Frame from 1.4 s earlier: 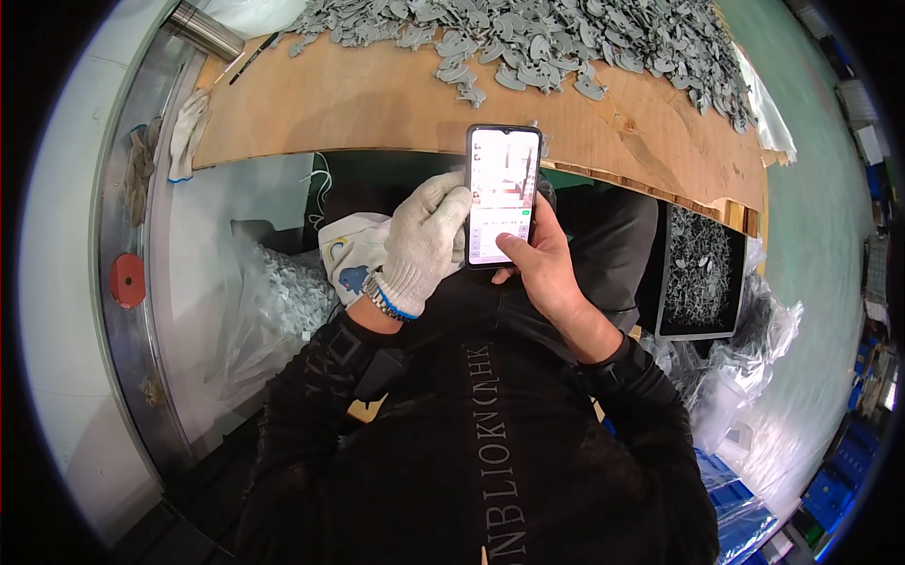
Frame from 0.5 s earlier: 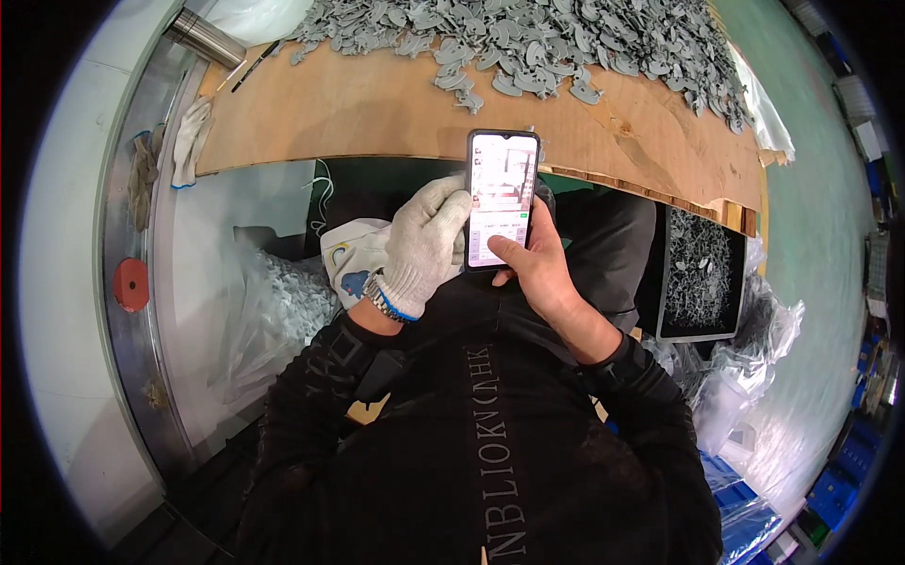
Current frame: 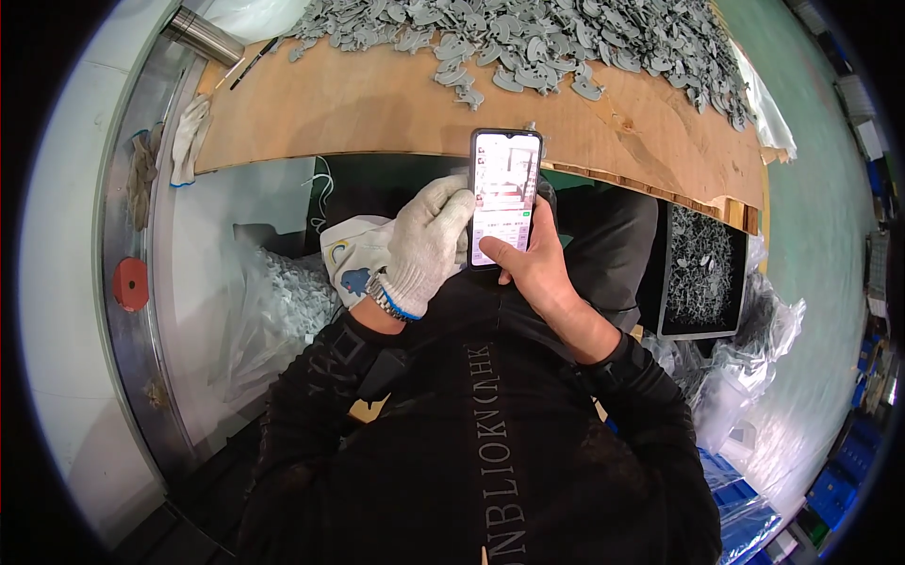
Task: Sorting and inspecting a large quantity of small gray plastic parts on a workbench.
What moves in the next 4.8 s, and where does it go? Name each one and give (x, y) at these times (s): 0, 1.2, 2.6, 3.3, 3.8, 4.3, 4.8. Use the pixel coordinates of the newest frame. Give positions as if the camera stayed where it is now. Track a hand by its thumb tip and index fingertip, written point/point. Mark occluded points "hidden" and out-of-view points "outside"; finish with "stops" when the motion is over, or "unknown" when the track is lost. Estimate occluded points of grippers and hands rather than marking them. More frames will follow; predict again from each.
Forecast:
right hand: (482, 242)/(509, 199) (499, 236)/(505, 195) (481, 236)/(510, 204) (481, 241)/(508, 203) (487, 244)/(502, 201) (495, 247)/(505, 191) (495, 243)/(501, 191)

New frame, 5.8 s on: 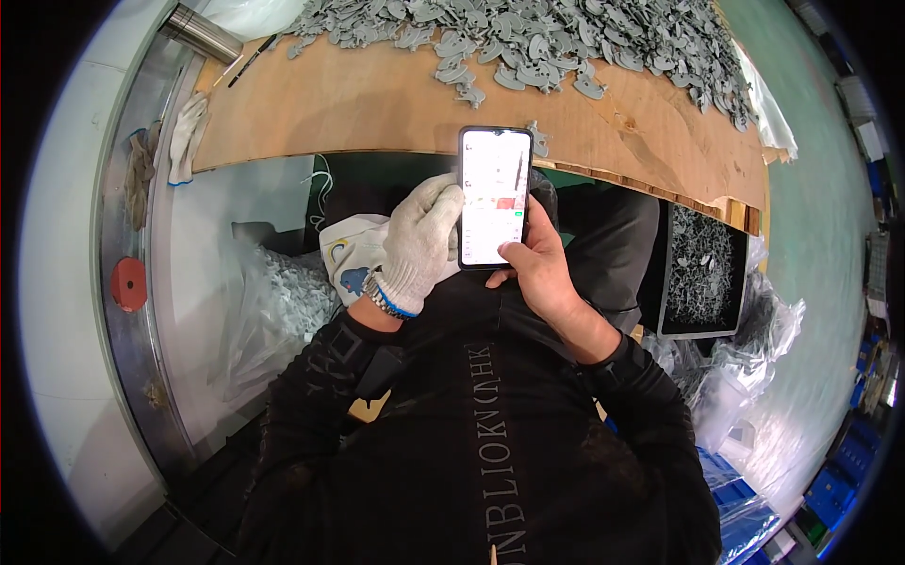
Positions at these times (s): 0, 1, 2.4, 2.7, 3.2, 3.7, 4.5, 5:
right hand: (501, 246)/(503, 191) (493, 234)/(503, 201) (502, 229)/(502, 197) (508, 226)/(502, 196) (481, 245)/(500, 207) (481, 242)/(501, 208) (501, 227)/(499, 200) (494, 229)/(497, 199)

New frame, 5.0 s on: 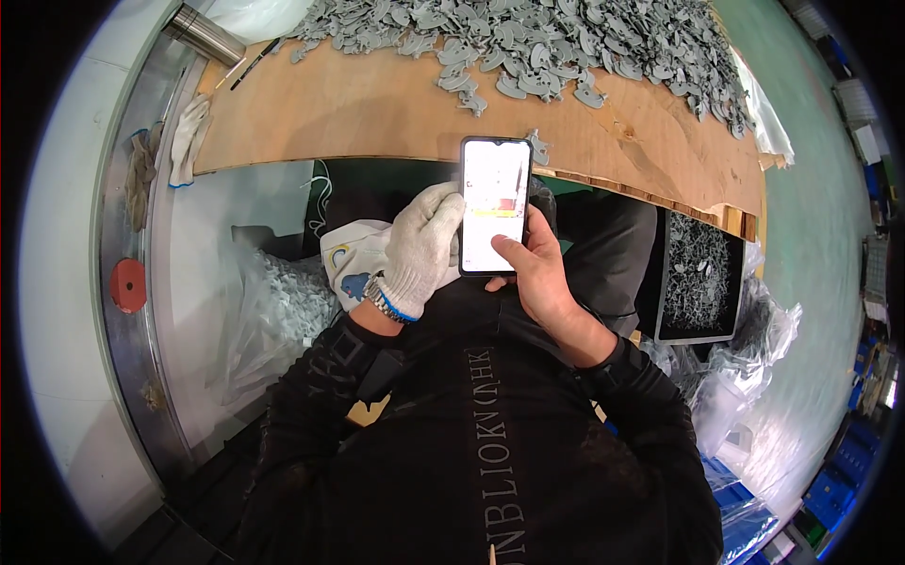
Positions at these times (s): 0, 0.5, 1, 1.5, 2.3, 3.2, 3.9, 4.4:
black smartphone: (495, 206) (493, 208) (494, 210) (494, 210) (497, 211) (395, 178) (248, 79) (252, 84)
left hand: (455, 200)/(470, 193) (455, 200)/(470, 196) (455, 201)/(471, 195) (456, 202)/(471, 196) (461, 205)/(485, 203) (368, 174)/(396, 173) (237, 85)/(242, 87) (236, 116)/(240, 110)

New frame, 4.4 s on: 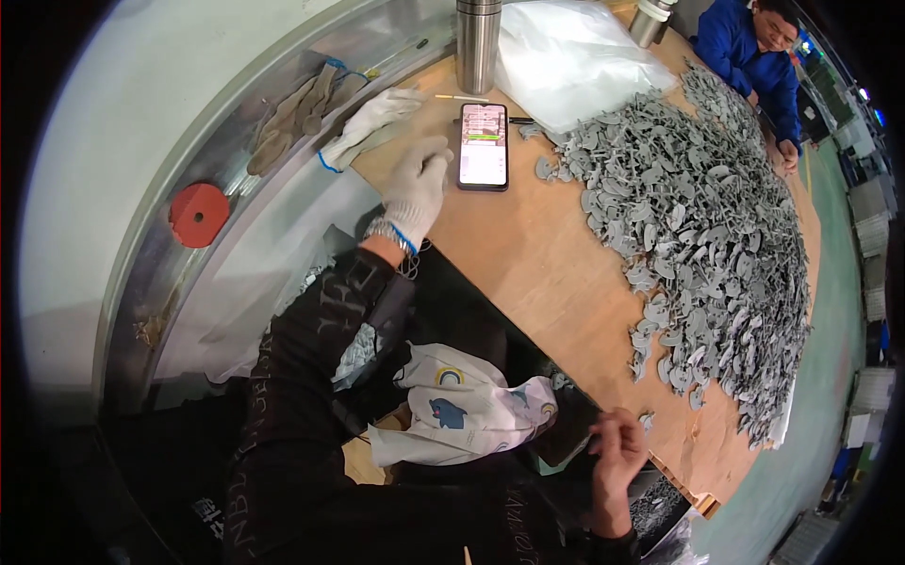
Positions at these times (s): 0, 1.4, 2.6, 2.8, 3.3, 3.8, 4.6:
left hand: (440, 157)/(445, 151) (677, 308)/(682, 295) (675, 321)/(692, 286) (671, 344)/(692, 311) (644, 302)/(655, 283) (636, 362)/(654, 345) (650, 375)/(663, 356)
right hand: (594, 429)/(603, 409) (686, 348)/(707, 333) (691, 351)/(709, 333) (687, 347)/(709, 328) (685, 398)/(700, 383) (650, 402)/(661, 389) (658, 396)/(678, 380)

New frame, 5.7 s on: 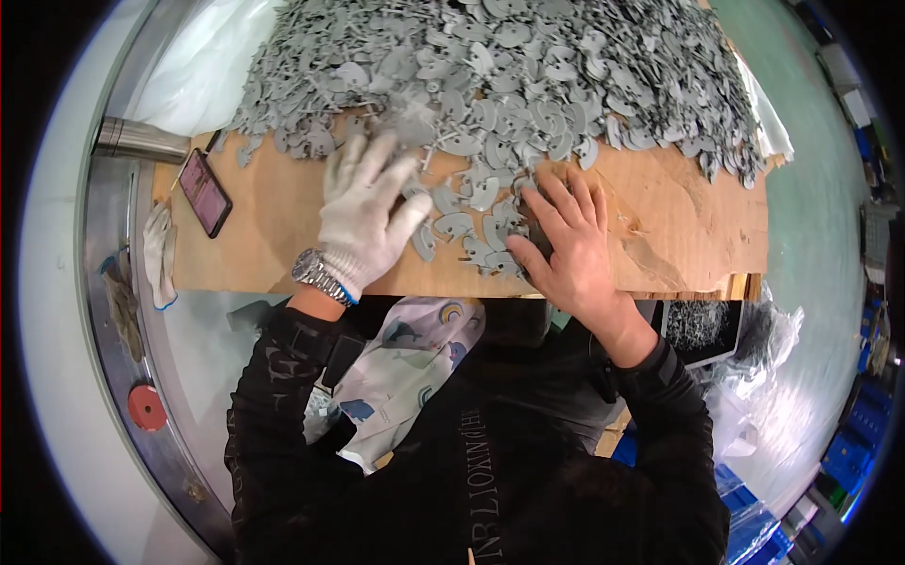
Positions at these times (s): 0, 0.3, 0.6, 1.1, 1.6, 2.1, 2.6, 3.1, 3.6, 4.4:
gray plastic sprue pieces: hidden hidden hidden (458, 153) (542, 138) (501, 135) (515, 156) (560, 126) (572, 104) (436, 131)
left hand: (419, 198)/(414, 159) (386, 176)/(378, 143) (412, 153)/(417, 128) (378, 179)/(386, 164) (422, 182)/(419, 159) (432, 166)/(429, 159) (449, 146)/(441, 146) (435, 125)/(435, 122) (417, 116)/(416, 112) (408, 135)/(417, 129)
right hand: (528, 237)/(534, 199) (510, 226)/(516, 197) (454, 174)/(456, 154) (472, 162)/(472, 152) (540, 143)/(545, 129) (522, 146)/(517, 123) (525, 163)/(510, 146) (563, 138)/(559, 131) (581, 77)/(548, 78) (435, 86)/(422, 94)

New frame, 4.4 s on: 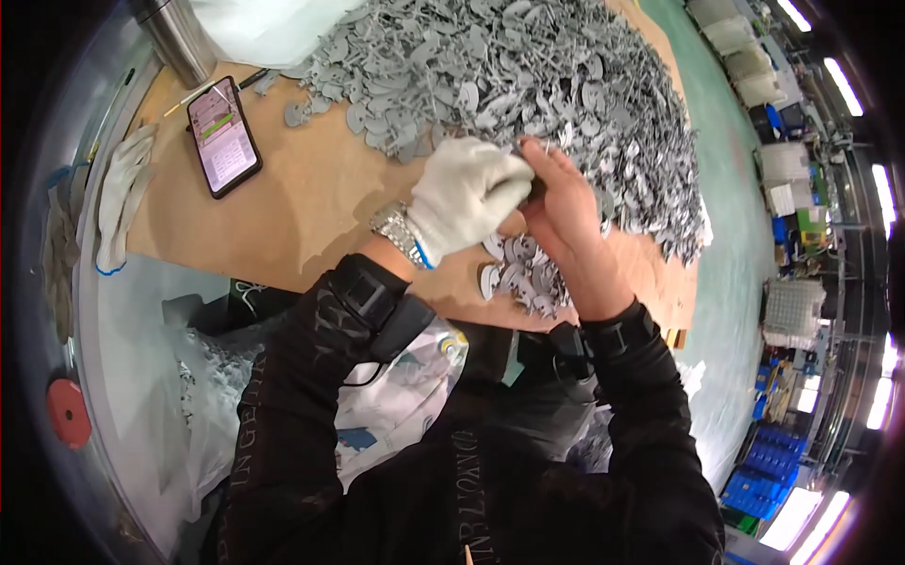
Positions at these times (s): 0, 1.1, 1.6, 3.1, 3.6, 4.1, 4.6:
gray plastic sprue pieces: (534, 184) (659, 428) hidden hidden hidden hidden hidden
left hand: (517, 179)/(526, 177) (491, 173)/(492, 161) (444, 145)/(450, 132) (454, 141)/(469, 129) (449, 158)/(459, 143) (535, 152)/(520, 146) (571, 198)/(566, 183)
right hand: (543, 147)/(522, 145) (645, 408)/(651, 404) (624, 305)/(629, 296) (614, 351)/(628, 327) (595, 373)/(603, 355) (600, 339)/(611, 323) (581, 195)/(577, 189)

